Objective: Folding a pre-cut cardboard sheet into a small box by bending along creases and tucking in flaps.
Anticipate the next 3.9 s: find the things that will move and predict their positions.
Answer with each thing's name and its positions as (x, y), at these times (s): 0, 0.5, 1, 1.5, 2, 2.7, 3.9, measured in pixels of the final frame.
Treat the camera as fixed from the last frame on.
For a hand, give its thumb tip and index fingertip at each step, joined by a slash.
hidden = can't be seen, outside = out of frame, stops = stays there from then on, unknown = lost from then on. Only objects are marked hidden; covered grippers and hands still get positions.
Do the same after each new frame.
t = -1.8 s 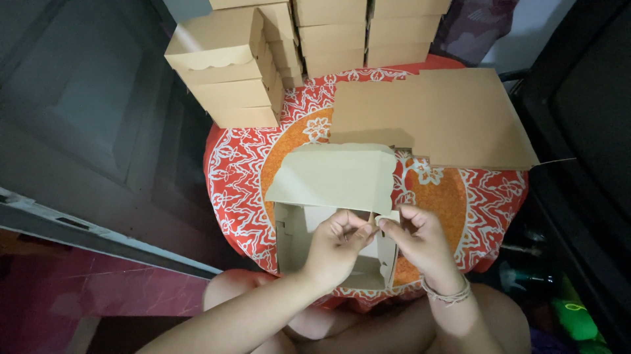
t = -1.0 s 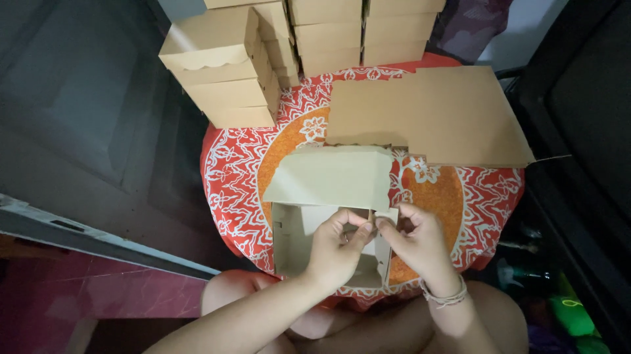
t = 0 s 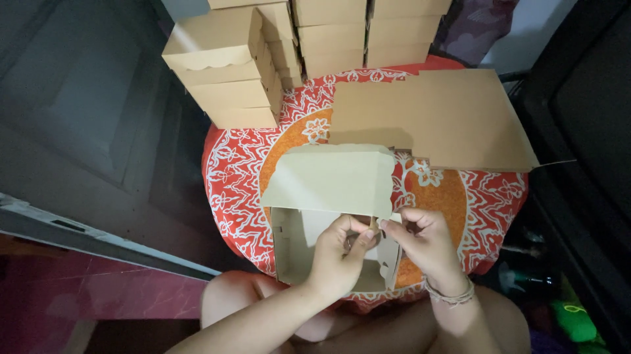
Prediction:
left hand: (371, 232)/(371, 235) (364, 229)/(364, 234) (369, 233)/(368, 238) (372, 237)/(372, 240) (371, 226)/(374, 219) (367, 247)/(375, 239) (344, 244)/(356, 246)
right hand: (381, 222)/(401, 241) (381, 221)/(384, 228) (378, 226)/(389, 237) (378, 227)/(397, 241) (389, 224)/(392, 239) (386, 230)/(374, 224) (360, 259)/(358, 254)

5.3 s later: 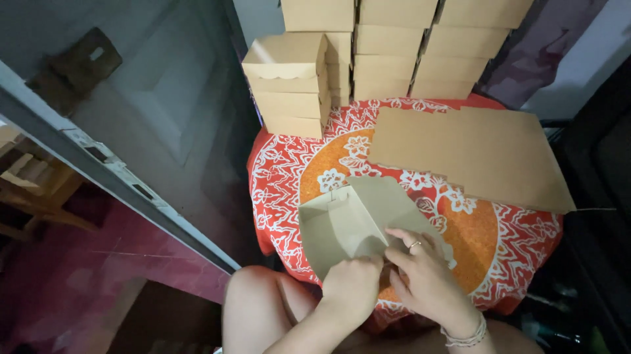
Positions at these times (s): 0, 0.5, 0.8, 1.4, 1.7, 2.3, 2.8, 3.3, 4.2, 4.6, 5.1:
partly folded cardboard box: (365, 228) (369, 228) (371, 227) (366, 228) (356, 220) (340, 202) (340, 204) (349, 213) (344, 201) (345, 204) (346, 206)
left hand: (371, 275)/(372, 273) (351, 197)/(340, 194) (349, 195)/(337, 198) (326, 271)/(287, 211) (347, 275)/(311, 238) (298, 220)/(310, 209) (377, 275)/(370, 237) (384, 305)/(377, 249) (382, 276)/(381, 233) (382, 276)/(381, 235) (381, 273)/(382, 244)
right hand: (396, 270)/(392, 267) (393, 269)/(388, 265) (392, 269)/(387, 264) (413, 274)/(397, 238) (404, 256)/(392, 231) (357, 271)/(349, 250) (380, 289)/(376, 246) (389, 302)/(373, 252) (396, 294)/(407, 256) (398, 291)/(409, 255) (396, 271)/(394, 260)

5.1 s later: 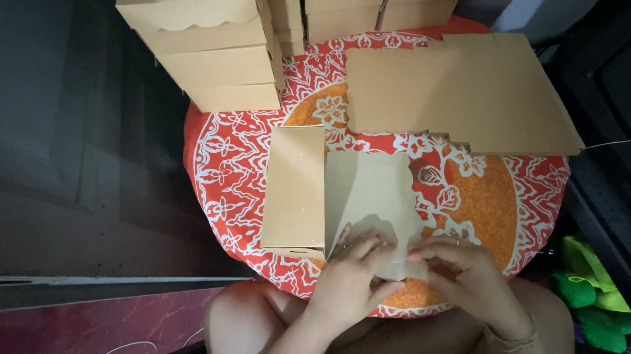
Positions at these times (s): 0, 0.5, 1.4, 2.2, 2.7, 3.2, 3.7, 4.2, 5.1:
left hand: (402, 285)/(395, 247) (381, 265)/(393, 256) (394, 266)/(383, 242) (385, 262)/(391, 250) (385, 263)/(390, 263) (398, 247)/(404, 245) (403, 242)/(406, 245) (403, 232)/(409, 236) (397, 240)/(406, 237)
right hand: (415, 273)/(410, 260) (408, 257)/(411, 239) (417, 262)/(414, 250) (411, 261)/(397, 254) (400, 266)/(399, 268) (414, 253)/(420, 262) (418, 252)/(422, 258) (420, 246)/(423, 248) (419, 245)/(424, 257)

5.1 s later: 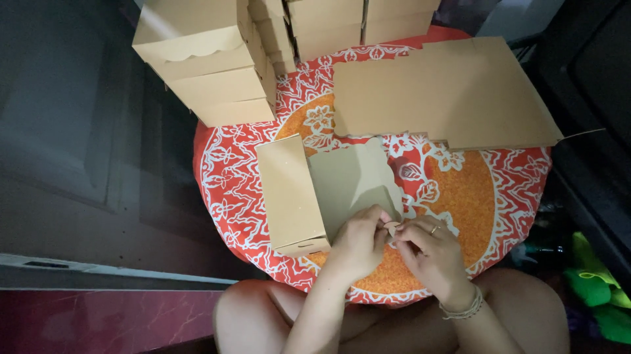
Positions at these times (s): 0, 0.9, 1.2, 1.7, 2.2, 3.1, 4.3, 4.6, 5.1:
partly folded cardboard box: (323, 195) (322, 195) (320, 196) (320, 196) (320, 197) (316, 197) (315, 203) stops
left hand: (379, 229)/(387, 226) (379, 235)/(387, 230) (378, 231)/(388, 228) (380, 229)/(387, 226) (384, 225)/(385, 229) (375, 235)/(381, 237) (376, 255)/(382, 248) (378, 258)/(378, 255) (361, 256)/(369, 259)
right hand: (397, 231)/(400, 241) (396, 233)/(397, 237) (399, 232)/(395, 234) (397, 234)/(397, 237) (398, 232)/(398, 238) (390, 245)/(389, 242) (385, 248)/(391, 235) (385, 253)/(393, 246) (378, 263)/(385, 257)

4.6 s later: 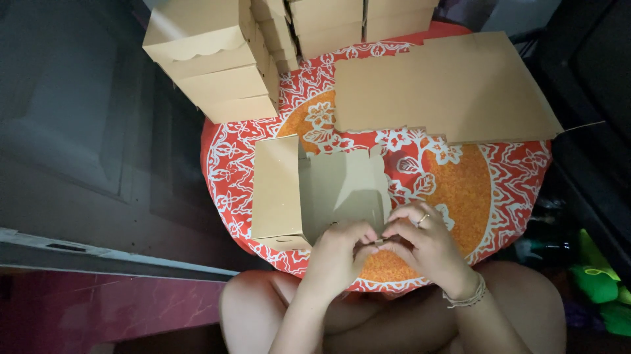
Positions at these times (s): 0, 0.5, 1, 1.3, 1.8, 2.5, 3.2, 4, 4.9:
partly folded cardboard box: (314, 195) (312, 194) (310, 194) (316, 194) (324, 192) (328, 192) (335, 195) (336, 194) (357, 177)
left hand: (373, 247)/(374, 244) (357, 245)/(364, 247) (354, 247)/(357, 256) (350, 254)/(356, 260) (359, 260)/(368, 266) (370, 262)/(365, 260) (365, 273)/(356, 282) (352, 268)/(293, 225) (374, 258)/(384, 243)
right hand: (381, 242)/(388, 235) (373, 251)/(379, 245) (369, 255)/(378, 250) (367, 259)/(379, 255) (372, 252)/(378, 259) (373, 238)/(377, 242) (430, 210)/(419, 177) (418, 216)/(399, 198) (391, 249)/(375, 217)

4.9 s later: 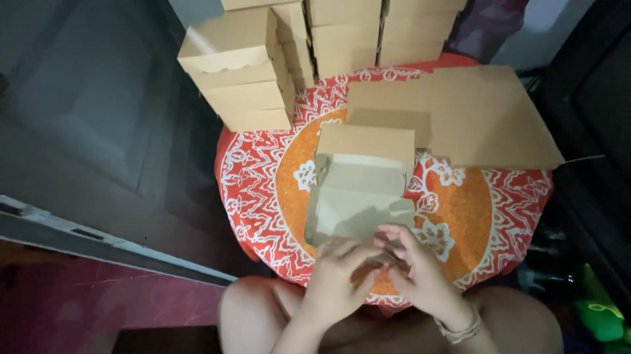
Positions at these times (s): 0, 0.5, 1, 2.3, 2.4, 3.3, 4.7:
left hand: (374, 270)/(384, 256) (377, 258)/(382, 258) (390, 275)/(378, 261) (395, 267)/(384, 269) (391, 266)/(381, 266) (380, 256)/(368, 244) (384, 257)/(381, 255)
right hand: (391, 264)/(377, 232) (385, 262)/(389, 253) (417, 235)/(423, 213) (407, 254)/(415, 205) (418, 250)/(414, 207) (381, 229)/(390, 234) (396, 251)/(398, 265)

